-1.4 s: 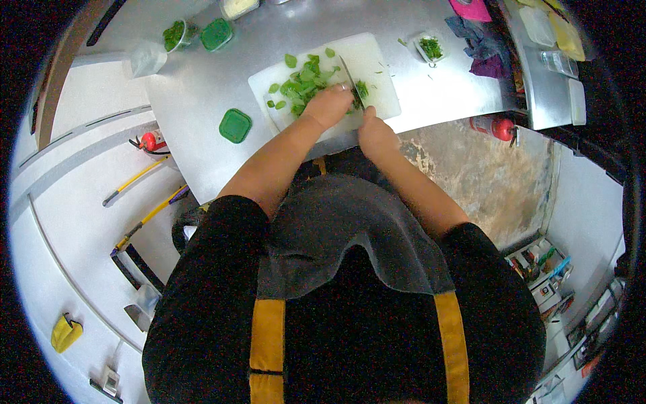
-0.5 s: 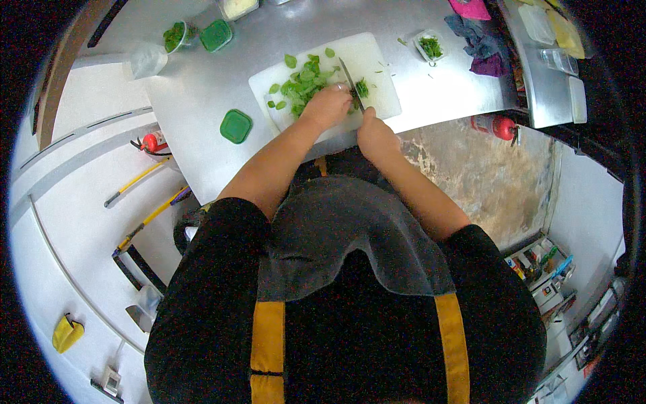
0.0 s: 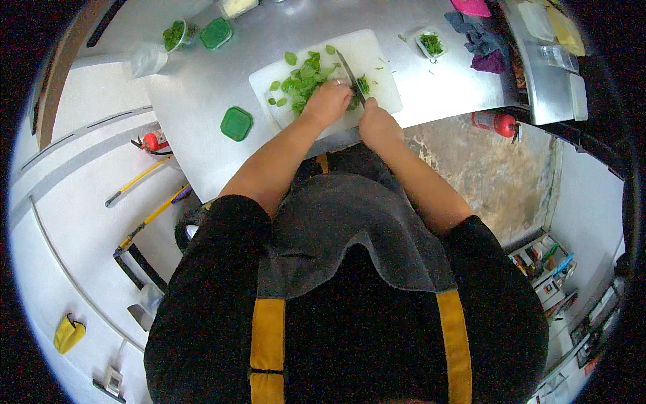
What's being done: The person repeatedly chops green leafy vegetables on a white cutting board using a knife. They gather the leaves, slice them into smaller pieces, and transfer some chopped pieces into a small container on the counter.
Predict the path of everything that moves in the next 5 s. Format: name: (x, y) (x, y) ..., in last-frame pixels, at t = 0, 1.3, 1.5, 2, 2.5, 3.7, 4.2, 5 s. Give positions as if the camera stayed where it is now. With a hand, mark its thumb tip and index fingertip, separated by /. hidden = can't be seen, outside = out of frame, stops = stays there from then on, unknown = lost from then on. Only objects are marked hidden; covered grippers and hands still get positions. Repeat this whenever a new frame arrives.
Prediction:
chef's knife with wooden handle: (356, 85) (355, 93) (354, 89) (353, 95) (355, 98) (392, 83) (370, 95) (452, 42)
small heap of shredded green leaves: (360, 89) (359, 89) (359, 88) (358, 88) (358, 88) (358, 88) (360, 87) (432, 41)
left hand: (349, 97)/(347, 96) (337, 104)/(342, 98) (338, 103)/(343, 97) (337, 107)/(340, 103) (335, 109)/(342, 103) (339, 96)/(338, 74) (352, 95)/(354, 75) (416, 41)/(423, 32)
right hand: (367, 116)/(371, 113) (362, 121)/(369, 116) (362, 119)/(368, 116) (360, 122)/(368, 120) (365, 129)/(371, 124) (394, 106)/(401, 104) (372, 118)/(377, 113) (444, 78)/(447, 62)

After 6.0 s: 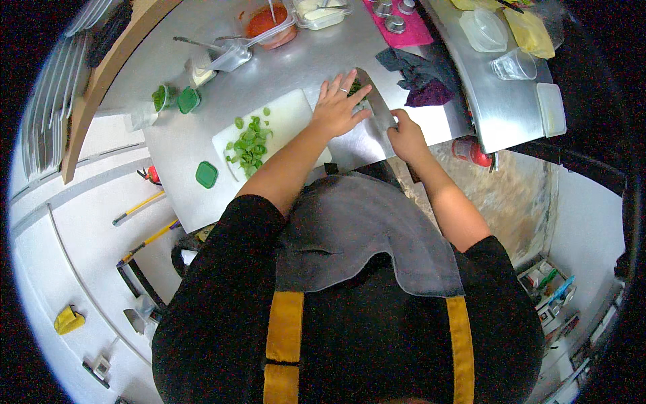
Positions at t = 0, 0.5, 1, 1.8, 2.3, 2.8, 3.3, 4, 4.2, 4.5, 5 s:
chef's knife with wooden handle: (382, 111) (341, 143) (262, 141) (177, 192) stops
small bunch of green leaves: hidden hidden hidden (246, 142) (221, 145) (219, 137) (223, 136) (242, 137) (253, 135) (265, 133) (247, 138)
left hand: (368, 114)/(368, 88) (317, 132)/(315, 115) (248, 161)/(243, 153) (237, 154)/(242, 150) (216, 150)/(221, 147) (212, 139)/(217, 141) (214, 136)/(217, 131) (239, 144)/(238, 137) (258, 158)/(255, 153) (250, 153)/(250, 152) (242, 141)/(244, 143)
right hand: (391, 129)/(393, 113) (389, 152)/(382, 131) (339, 135)/(329, 120) (255, 137)/(259, 136) (222, 141)/(224, 142) (218, 138)/(223, 140) (222, 139)/(227, 139) (239, 138)/(244, 138) (250, 136)/(256, 135) (261, 133)/(267, 132) (249, 139)/(251, 141)

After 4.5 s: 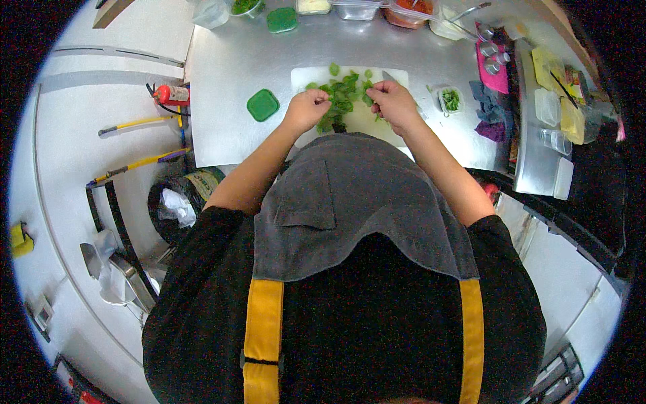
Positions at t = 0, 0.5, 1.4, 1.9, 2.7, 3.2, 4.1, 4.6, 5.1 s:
small bunch of green leaves: (367, 93) (350, 87) (378, 91) (379, 97) (354, 77) (363, 73) (372, 70) (393, 97) (374, 93)
left hand: (329, 104)/(326, 104) (345, 88)/(341, 90) (333, 98)/(336, 93) (345, 95)/(345, 99) (349, 83)/(346, 86) (357, 79)/(355, 83) (364, 71)/(362, 70) (342, 114)/(340, 106) (346, 85)/(347, 87)
right hand: (365, 90)/(368, 93) (354, 89)/(352, 92) (376, 89)/(379, 92) (379, 96)/(380, 99) (355, 77)/(356, 81) (364, 75)/(364, 78) (374, 69)/(374, 72) (395, 96)/(395, 100) (378, 93)/(380, 95)

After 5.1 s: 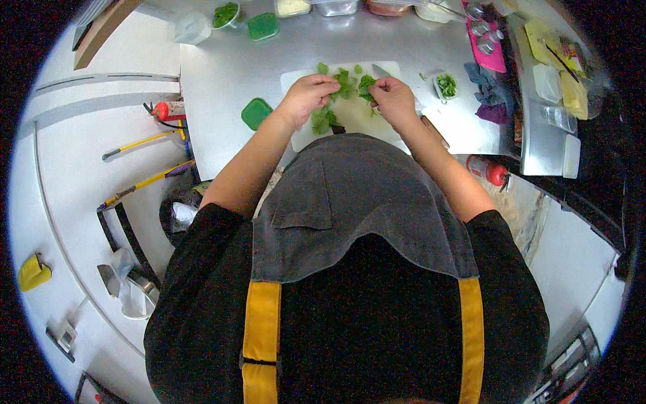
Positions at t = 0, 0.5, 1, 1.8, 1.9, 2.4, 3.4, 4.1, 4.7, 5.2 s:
small bunch of green leaves: (366, 88) (342, 77) (350, 80) (352, 88) (353, 82) (348, 82) (344, 83) (344, 84) (374, 118) (377, 104)
left hand: (336, 85)/(337, 86) (337, 83)/(329, 70) (342, 84)/(345, 82) (338, 91)/(341, 78) (338, 82)/(343, 69) (326, 78)/(324, 69) (347, 87)/(344, 80) (345, 87)/(344, 79) (371, 112)/(370, 109) (375, 107)/(375, 103)
right hand: (370, 88)/(373, 89) (347, 76)/(348, 79) (353, 77)/(354, 80) (353, 87)/(354, 88) (353, 85)/(353, 86) (355, 84)/(358, 83) (351, 86)/(351, 84) (352, 86)/(350, 79) (376, 115)/(373, 112) (413, 116)/(415, 106)

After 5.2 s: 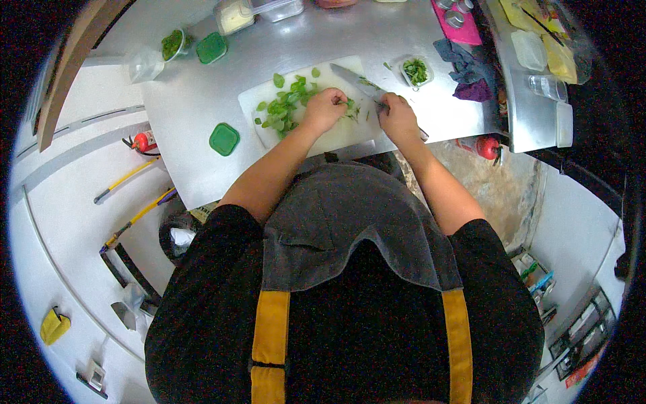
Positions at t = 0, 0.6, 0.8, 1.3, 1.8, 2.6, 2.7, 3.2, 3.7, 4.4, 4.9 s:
chef's knife with wooden handle: (374, 94) (364, 99) (356, 102) (349, 101) (348, 97) (345, 97) stops
right hand: (385, 109)/(385, 98) (376, 125)/(380, 118) (367, 130)/(370, 126) (357, 134)/(362, 129) (357, 129)/(360, 122) (350, 130)/(356, 124) (351, 126)/(357, 120) (351, 127)/(355, 122) stops

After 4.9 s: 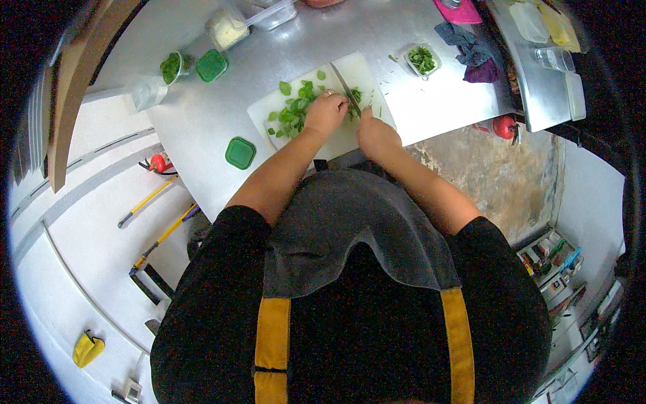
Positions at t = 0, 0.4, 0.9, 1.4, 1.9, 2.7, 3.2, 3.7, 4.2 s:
chef's knife with wooden handle: (351, 97) (351, 98) (351, 100) (349, 95) (348, 99) (348, 102) (362, 100) (383, 103) (358, 117)
left hand: (345, 104)/(345, 102) (343, 105)/(344, 101) (342, 103)/(342, 102) (342, 104)/(341, 103) (341, 105)/(340, 104) (336, 103)/(335, 102) (338, 109)/(332, 89) (343, 107)/(353, 88) (347, 115)/(344, 95)
right hand: (367, 128)/(369, 123) (365, 130)/(369, 124) (364, 129)/(369, 123) (363, 126)/(366, 120) (361, 128)/(365, 123) (360, 132)/(365, 126) (374, 127)/(377, 121) (392, 127)/(395, 112) (367, 137)/(370, 122)

